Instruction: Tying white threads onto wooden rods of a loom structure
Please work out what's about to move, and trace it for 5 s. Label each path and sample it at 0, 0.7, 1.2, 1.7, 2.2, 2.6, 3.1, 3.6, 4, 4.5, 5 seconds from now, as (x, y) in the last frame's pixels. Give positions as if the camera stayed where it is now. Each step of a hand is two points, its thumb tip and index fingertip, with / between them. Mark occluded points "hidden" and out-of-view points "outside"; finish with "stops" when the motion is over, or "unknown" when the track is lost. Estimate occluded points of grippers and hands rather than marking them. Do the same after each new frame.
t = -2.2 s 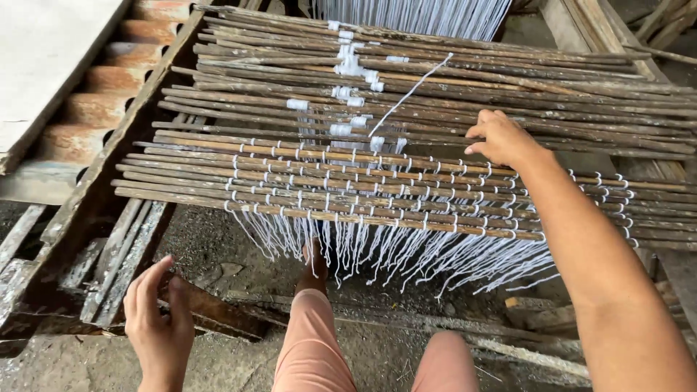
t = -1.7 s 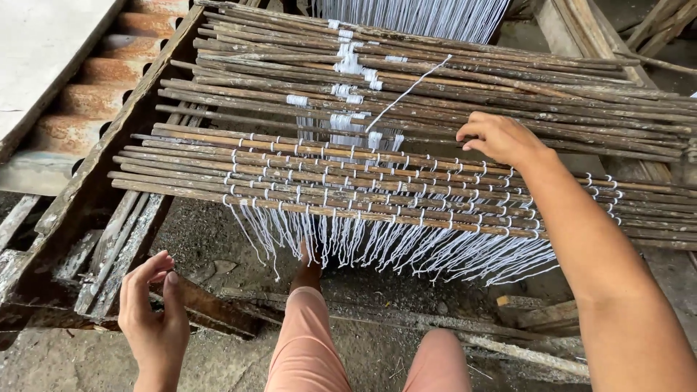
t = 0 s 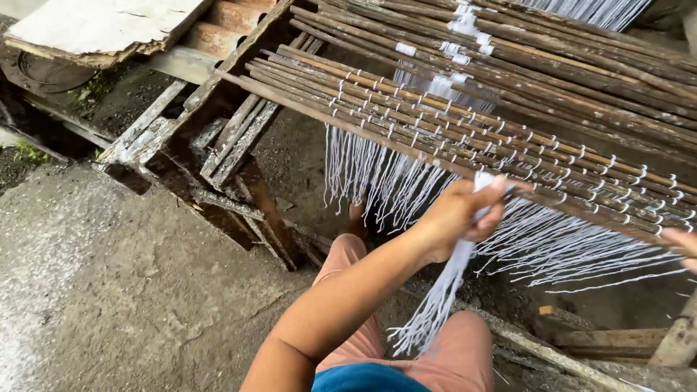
long thin wooden rod: (468, 173) (471, 208) (451, 201) (445, 206) (445, 207) (439, 208) (469, 219) (462, 220) (439, 205) stops
bundle of white threads: (452, 267) (381, 239) (397, 224) (406, 229) (404, 229) (372, 230) (346, 216) (354, 226) (381, 220) (386, 224) (379, 225)
left hand: (509, 166)/(490, 220) (423, 189)/(430, 207) (443, 216)/(434, 207) (433, 212)/(433, 216) (432, 215)/(432, 220) (406, 209)/(406, 205) (397, 202)/(395, 209) (401, 206)/(405, 205) (410, 206)/(415, 211) (411, 207)/(413, 212) (419, 209)/(422, 208)
right hand: (662, 260)/(651, 242) (560, 242)/(557, 234) (529, 252)/(530, 245) (441, 214)/(443, 210) (432, 218)/(435, 213) (491, 226)/(482, 226) (658, 287)/(649, 295) (620, 296)/(586, 294) (408, 270)/(405, 280) (422, 207)/(423, 207) (432, 209)/(433, 202)

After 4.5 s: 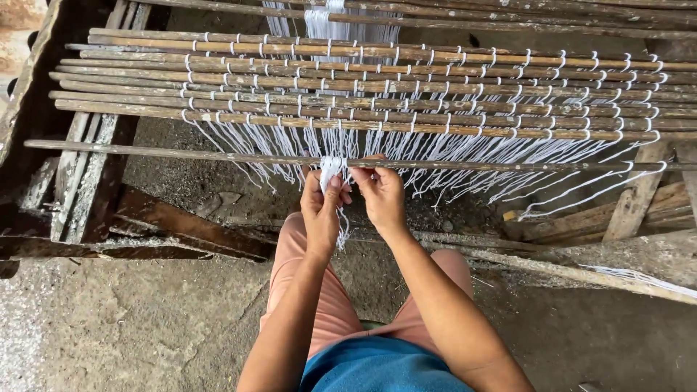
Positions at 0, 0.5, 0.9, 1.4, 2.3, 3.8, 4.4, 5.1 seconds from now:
long thin wooden rod: (368, 163) (362, 166) (401, 171) (409, 174) (369, 168) (365, 169) (368, 172) (355, 171)
bundle of white threads: (335, 187) (333, 190) (324, 197) (324, 198) (332, 179) (331, 180) (332, 185) (332, 193)
left hand: (335, 178)/(339, 182) (342, 179)/(346, 176) (333, 182)/(332, 174) (330, 186)/(328, 175) (328, 178)/(336, 180) (329, 182)/(334, 187) (346, 189)/(348, 194) (336, 182)/(344, 194)
right hand: (349, 173)/(350, 172) (360, 171)/(358, 163) (505, 178)/(501, 180) (551, 184)/(544, 177) (389, 238)/(405, 247) (403, 174)/(397, 172) (340, 204)/(346, 188) (364, 234)/(355, 238)

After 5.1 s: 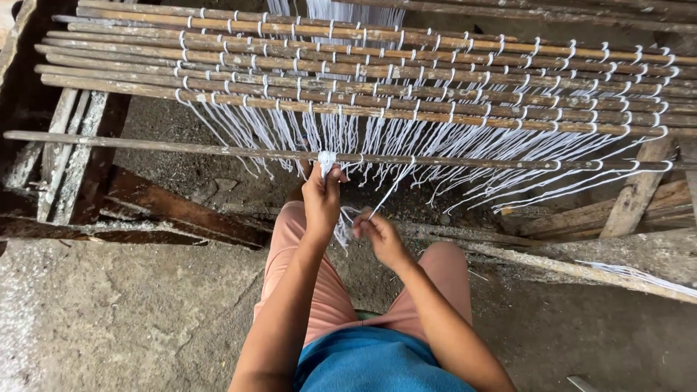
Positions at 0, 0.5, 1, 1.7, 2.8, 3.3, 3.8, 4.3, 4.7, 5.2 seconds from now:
long thin wooden rod: (354, 158) (357, 159) (359, 160) (392, 162) (362, 157) (363, 155) (363, 156) (358, 156) (356, 157) (367, 158)
bundle of white threads: (330, 180) (327, 175) (326, 177) (319, 178) (326, 173) (327, 169) (326, 169) (324, 168) (322, 170) (318, 168)
left hand: (334, 168)/(342, 181) (342, 172)/(344, 176) (331, 168)/(336, 175) (324, 166)/(331, 171) (319, 168)/(333, 172) (316, 165)/(325, 169) (323, 168)/(329, 171) (332, 172)/(335, 169) (323, 170)/(328, 165) (323, 168)/(330, 166)
right hand: (361, 223)/(352, 227) (354, 188)/(352, 170) (407, 172)/(403, 166) (448, 168)/(428, 171) (365, 251)/(371, 258) (347, 163)/(348, 165) (343, 166)/(336, 161) (338, 166)/(339, 163) (381, 164)/(370, 165) (442, 157)/(407, 163)

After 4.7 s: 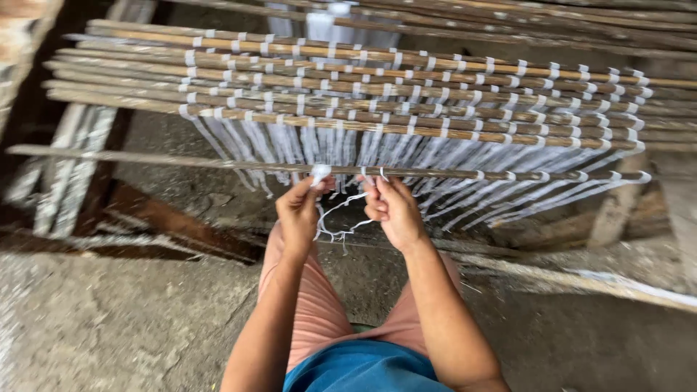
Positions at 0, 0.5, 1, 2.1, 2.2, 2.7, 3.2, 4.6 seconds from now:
bundle of white threads: (321, 183) (317, 181) (319, 181) (322, 180) (322, 179) (320, 181) (319, 181) (284, 183)
left hand: (322, 183)/(327, 178) (322, 181)/(329, 179) (321, 182)/(327, 181) (309, 179)/(322, 186) (308, 181)/(322, 189) (305, 186)/(307, 181) (316, 185)/(320, 188) (284, 178)/(292, 173)
right hand: (378, 177)/(368, 177) (435, 170)/(402, 176) (373, 237)/(370, 250) (337, 187)/(343, 167) (324, 187)/(325, 175) (323, 181)/(323, 177) (323, 181)/(324, 179) (338, 227)/(341, 244)

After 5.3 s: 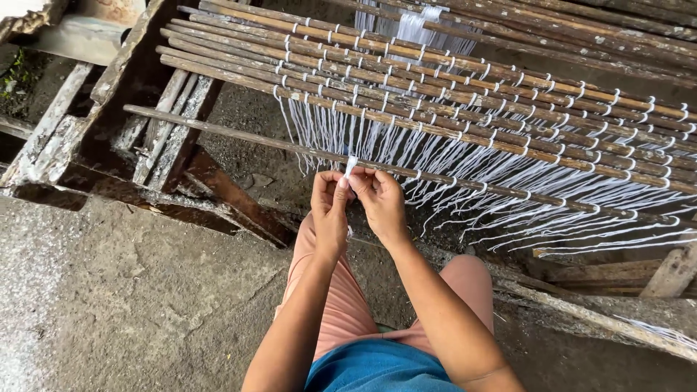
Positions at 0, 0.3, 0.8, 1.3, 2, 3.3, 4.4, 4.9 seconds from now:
bundle of white threads: (350, 172) (350, 172) (340, 166) (337, 169) (337, 171) (336, 169) (321, 163) (326, 162)
left hand: (343, 178)/(344, 180) (348, 174)/(351, 178) (320, 161)/(328, 167) (328, 177)/(336, 179) (326, 174)/(327, 172) (327, 162)/(328, 158) (323, 159)/(329, 164) (317, 173)/(307, 152)
right hand: (346, 180)/(348, 171) (354, 172)/(352, 172) (386, 175)/(385, 176) (332, 180)/(335, 172) (335, 174)/(336, 170) (353, 167)/(354, 163) (354, 230)/(354, 240) (335, 187)/(330, 182)

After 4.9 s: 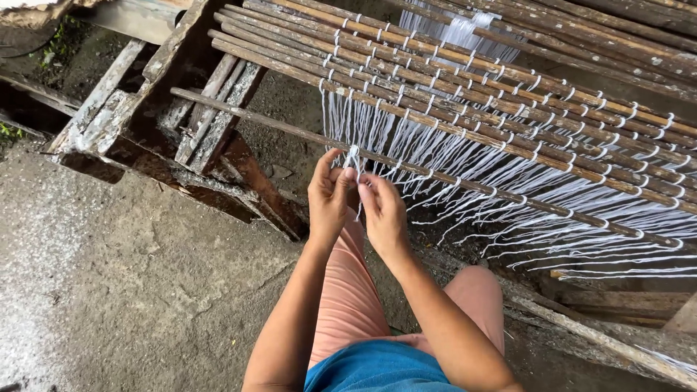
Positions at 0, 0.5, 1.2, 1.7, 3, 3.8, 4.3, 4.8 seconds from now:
long thin wooden rod: (427, 173) (422, 173) (420, 176) (420, 176) (471, 147) (488, 152) stops
bundle of white threads: (353, 161) (349, 161) (358, 178) (360, 178) (490, 192) stops
long thin wooden rod: hidden hidden hidden hidden hidden outside (530, 50) (466, 162)
bundle of white threads: hidden hidden hidden hidden (452, 34) outside (447, 111) (415, 244)
left hand: (346, 171)/(338, 150) (312, 146)/(326, 150) (299, 147)/(310, 140) (290, 139)/(297, 126) (253, 82)/(254, 51) (230, 87)/(226, 62) unknown
right hand: (363, 187)/(357, 181) (365, 177)/(353, 176) (365, 174)/(351, 174) (362, 174)/(348, 173) outside outside unknown

